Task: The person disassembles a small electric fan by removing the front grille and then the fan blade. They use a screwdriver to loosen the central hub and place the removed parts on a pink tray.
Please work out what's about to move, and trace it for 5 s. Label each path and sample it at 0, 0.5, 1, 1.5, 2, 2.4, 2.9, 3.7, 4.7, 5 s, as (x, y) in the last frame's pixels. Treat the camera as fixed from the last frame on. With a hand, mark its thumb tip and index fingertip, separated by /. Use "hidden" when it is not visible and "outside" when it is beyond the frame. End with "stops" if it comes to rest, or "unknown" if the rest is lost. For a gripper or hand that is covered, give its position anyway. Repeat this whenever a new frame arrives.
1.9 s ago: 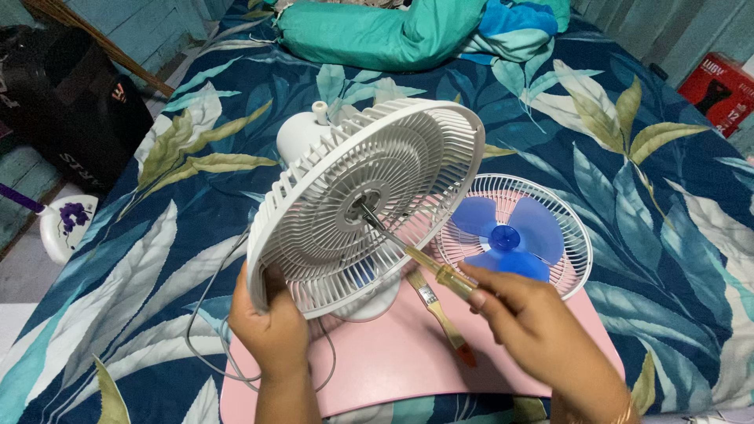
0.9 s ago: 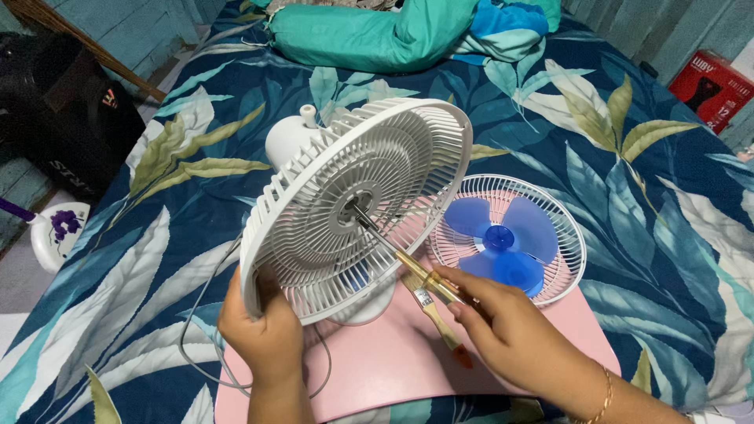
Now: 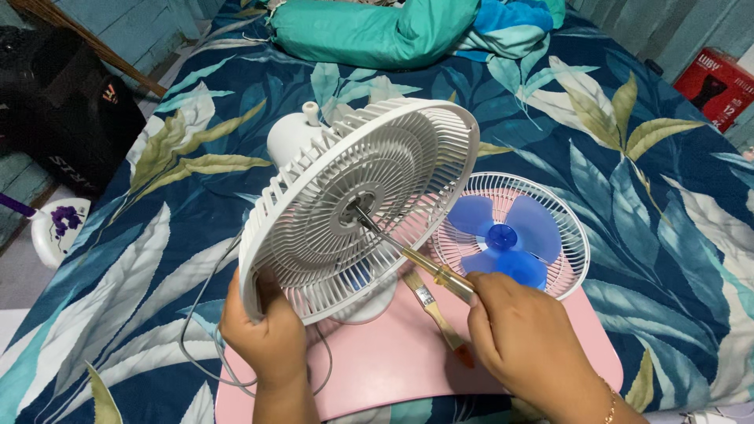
screwdriver with clear yellow handle: (442, 274) (443, 271) (444, 276) (440, 284) (425, 292) (432, 287) (443, 280) (443, 279) (438, 286) (443, 282)
right hand: (470, 303)/(470, 283) (464, 305)/(473, 269) (464, 308)/(468, 266) (486, 297)/(451, 288) (458, 337)/(444, 289) (448, 320)/(459, 282) (461, 311)/(467, 277) (468, 316)/(462, 273) (464, 322)/(460, 282) (468, 319)/(466, 271)

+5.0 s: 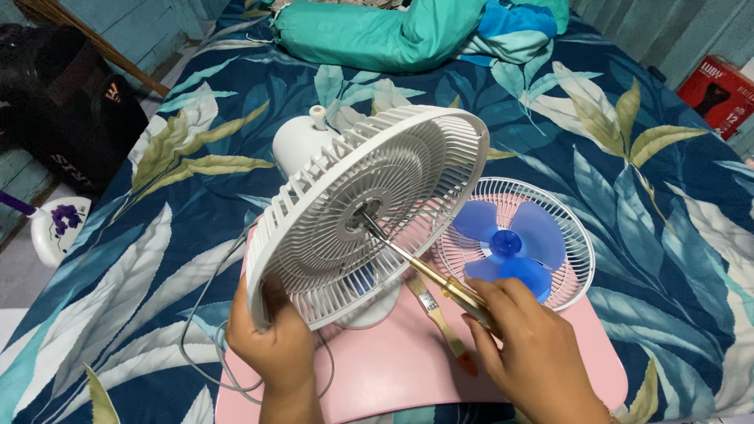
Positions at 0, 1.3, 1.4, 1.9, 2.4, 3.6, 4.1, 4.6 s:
screwdriver with clear yellow handle: (449, 287) (452, 304) (455, 297) (445, 297) stops
left hand: (278, 290)/(260, 238) (286, 283)/(267, 245) (276, 283)/(264, 253) (287, 281)/(265, 236) (286, 282)/(263, 236) (275, 279)/(262, 248) stops
right hand: (474, 324)/(471, 277) (465, 332)/(461, 299) (463, 329)/(461, 289) (456, 330)/(452, 285) (457, 329)/(448, 287) (458, 329)/(446, 305) stops

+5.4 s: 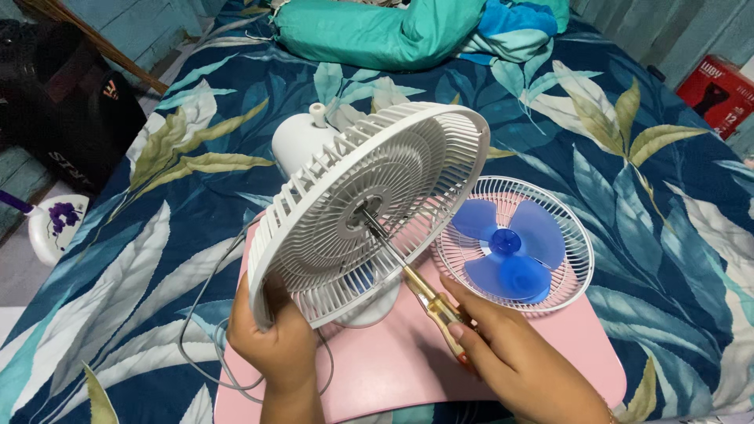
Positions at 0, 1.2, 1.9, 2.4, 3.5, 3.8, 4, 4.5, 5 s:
screwdriver with clear yellow handle: (434, 303) (449, 288) (454, 281) (450, 288) (435, 305) (428, 308) (432, 304) (439, 303) (432, 300)
left hand: (277, 278)/(265, 253) (275, 283)/(264, 259) (282, 283)/(264, 245) (287, 290)/(255, 270) (393, 270)/(396, 253) (418, 294)/(421, 279) (417, 293)/(425, 272) (434, 294)/(430, 262) (432, 296)/(429, 265)
right hand: (458, 331)/(440, 293) (468, 324)/(465, 281) (477, 316)/(487, 271) (488, 339)/(493, 297) (480, 368)/(503, 343) (462, 378)/(484, 359) (471, 372)/(477, 357) (468, 354)/(494, 326) (468, 353)/(489, 325)

